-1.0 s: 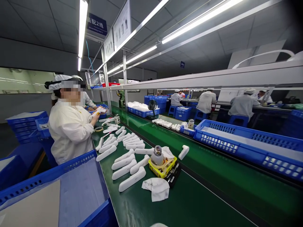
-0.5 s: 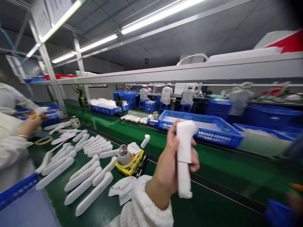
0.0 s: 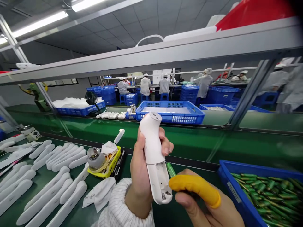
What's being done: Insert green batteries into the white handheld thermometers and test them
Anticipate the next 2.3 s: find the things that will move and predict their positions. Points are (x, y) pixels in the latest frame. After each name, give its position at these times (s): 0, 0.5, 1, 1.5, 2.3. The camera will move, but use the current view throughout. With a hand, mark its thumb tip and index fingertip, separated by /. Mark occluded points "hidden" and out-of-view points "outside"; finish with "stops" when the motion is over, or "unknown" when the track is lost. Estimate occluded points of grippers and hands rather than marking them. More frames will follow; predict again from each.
white handheld thermometer: (155, 158) (158, 159) (170, 153) (173, 151) (175, 139)
green battery: (171, 171) (178, 181) (186, 176) hidden hidden
green battery: hidden (188, 175) (196, 171) (194, 165) hidden
left hand: (142, 130)/(156, 131) (148, 132)/(169, 142) (166, 134)/(159, 118) (178, 136)/(176, 127) (188, 142)/(178, 128)
right hand: (176, 198)/(171, 192) (183, 174)/(174, 169) (186, 168)/(185, 161) (186, 162)/(182, 156) (187, 157)/(180, 149)

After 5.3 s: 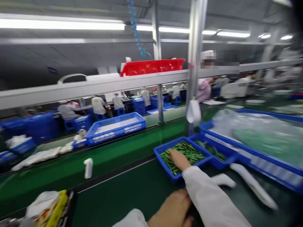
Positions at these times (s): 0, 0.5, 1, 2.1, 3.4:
white handheld thermometer: (222, 180) (222, 180) hidden (98, 157) (106, 156)
green battery: hidden hidden hidden (119, 175) (116, 168)
right hand: (178, 161)/(178, 161) (178, 160)/(179, 156) (173, 160)/(176, 160) (122, 179)/(119, 180) (125, 162)/(127, 157)

